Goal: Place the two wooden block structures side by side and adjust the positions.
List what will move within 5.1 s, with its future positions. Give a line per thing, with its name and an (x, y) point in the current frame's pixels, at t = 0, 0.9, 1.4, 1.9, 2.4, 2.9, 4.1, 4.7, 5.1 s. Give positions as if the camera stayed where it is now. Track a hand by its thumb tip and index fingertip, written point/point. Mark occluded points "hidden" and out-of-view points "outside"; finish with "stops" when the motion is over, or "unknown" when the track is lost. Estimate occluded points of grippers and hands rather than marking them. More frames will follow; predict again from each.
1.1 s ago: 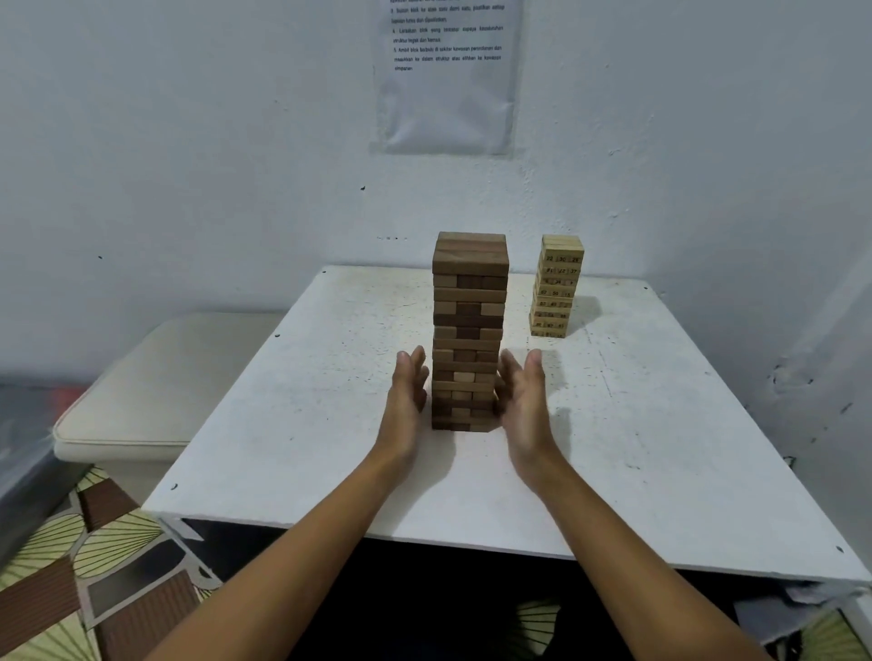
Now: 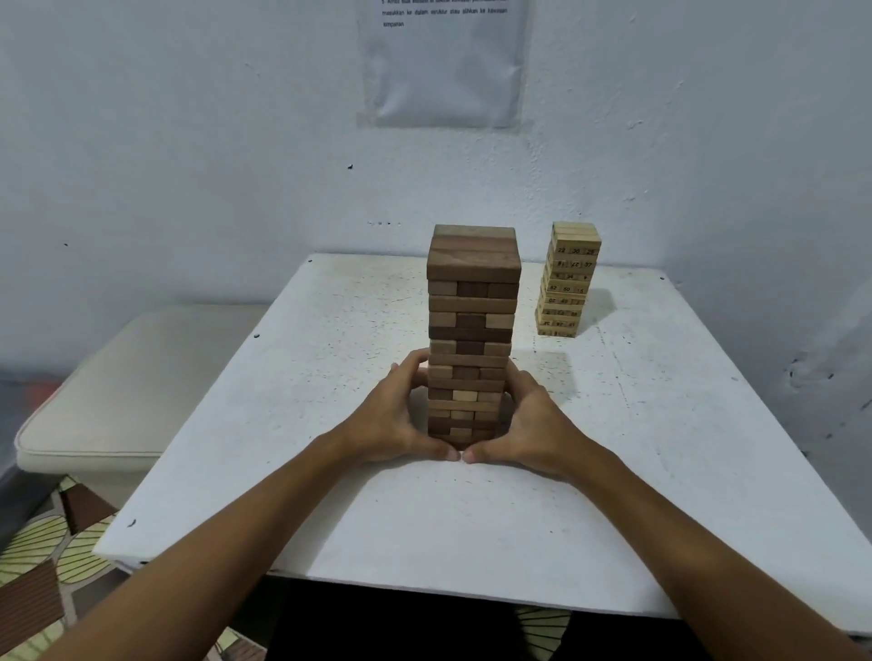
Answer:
tall dark wooden block tower: (470, 341) (469, 330) (468, 295) (466, 280) stops
left hand: (461, 455)/(450, 361) (461, 433)/(449, 353) (463, 386)/(453, 319) (456, 371)/(455, 309) (457, 371)/(456, 311) (458, 372)/(457, 311) (459, 375)/(461, 319) (461, 374)/(462, 315) (464, 371)/(460, 316)
right hand: (454, 456)/(480, 351) (458, 436)/(479, 336) (459, 389)/(472, 300) (460, 374)/(475, 288) (454, 376)/(493, 283) (457, 377)/(490, 275) (456, 377)/(470, 312) (437, 359)/(499, 281) (432, 329)/(500, 277)

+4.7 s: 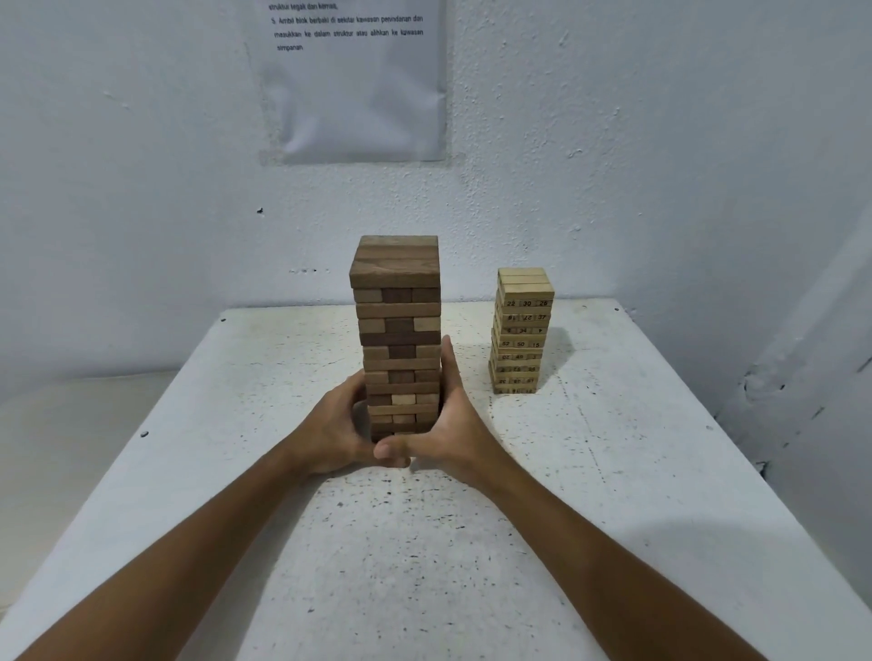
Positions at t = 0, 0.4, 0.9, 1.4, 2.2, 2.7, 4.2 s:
tall dark wooden block tower: (401, 346) (401, 346) (406, 346) (405, 347) (402, 332) (399, 314) (400, 312)
left hand: (407, 459)/(404, 381) (411, 456)/(402, 383) (408, 463)/(397, 369) (408, 461)/(399, 374) (405, 438)/(402, 367) (403, 417)/(399, 351) (404, 414)/(369, 347)
right hand: (374, 453)/(444, 339) (363, 420)/(444, 335) (368, 428)/(453, 331) (402, 464)/(447, 329) (406, 439)/(411, 344) (403, 420)/(418, 328) (409, 418)/(458, 339)

